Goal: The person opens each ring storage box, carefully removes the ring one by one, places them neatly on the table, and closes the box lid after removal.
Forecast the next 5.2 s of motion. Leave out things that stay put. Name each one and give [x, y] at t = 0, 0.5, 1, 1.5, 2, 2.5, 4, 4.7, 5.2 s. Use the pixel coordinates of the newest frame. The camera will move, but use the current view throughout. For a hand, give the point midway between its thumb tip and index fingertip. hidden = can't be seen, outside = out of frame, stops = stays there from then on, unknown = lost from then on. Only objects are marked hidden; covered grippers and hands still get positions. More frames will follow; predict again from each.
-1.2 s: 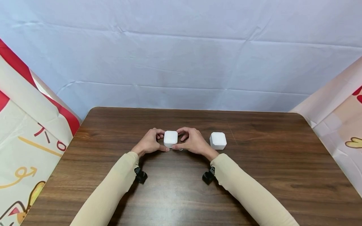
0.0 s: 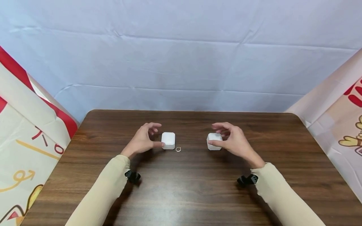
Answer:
left hand: [167, 136] [191, 135] [211, 137] [216, 138] [218, 139] [218, 140] [218, 137] [217, 133] [217, 131]
right hand: [215, 134] [226, 140] [224, 142] [222, 142] [221, 143] stops

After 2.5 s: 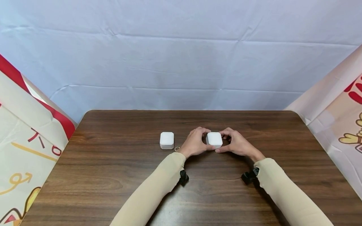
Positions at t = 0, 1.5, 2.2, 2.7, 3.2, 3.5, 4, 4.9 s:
left hand: [217, 139] [217, 136] [217, 132] [216, 130] [216, 130] [214, 128] [212, 129] [217, 142]

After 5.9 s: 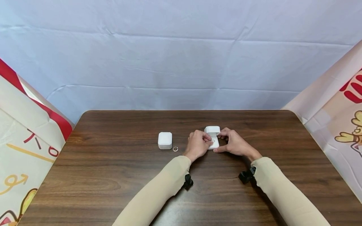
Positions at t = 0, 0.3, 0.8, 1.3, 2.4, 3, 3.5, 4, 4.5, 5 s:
silver ring: [213, 141] [213, 141] [213, 141] [213, 141] [213, 140] [212, 139] [208, 139] [201, 146] [200, 151] [201, 153]
left hand: [216, 141] [216, 141] [217, 141] [216, 141] [216, 140] [215, 140] [212, 139] [204, 146] [203, 152] [202, 152]

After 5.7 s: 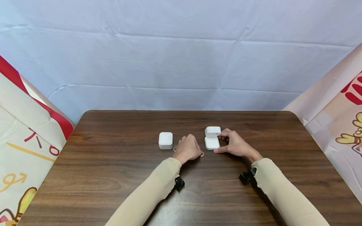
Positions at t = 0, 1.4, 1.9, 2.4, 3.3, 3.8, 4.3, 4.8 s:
left hand: [203, 152] [214, 130] [215, 130] [216, 132] [215, 133] [215, 136] [215, 139] [215, 140]

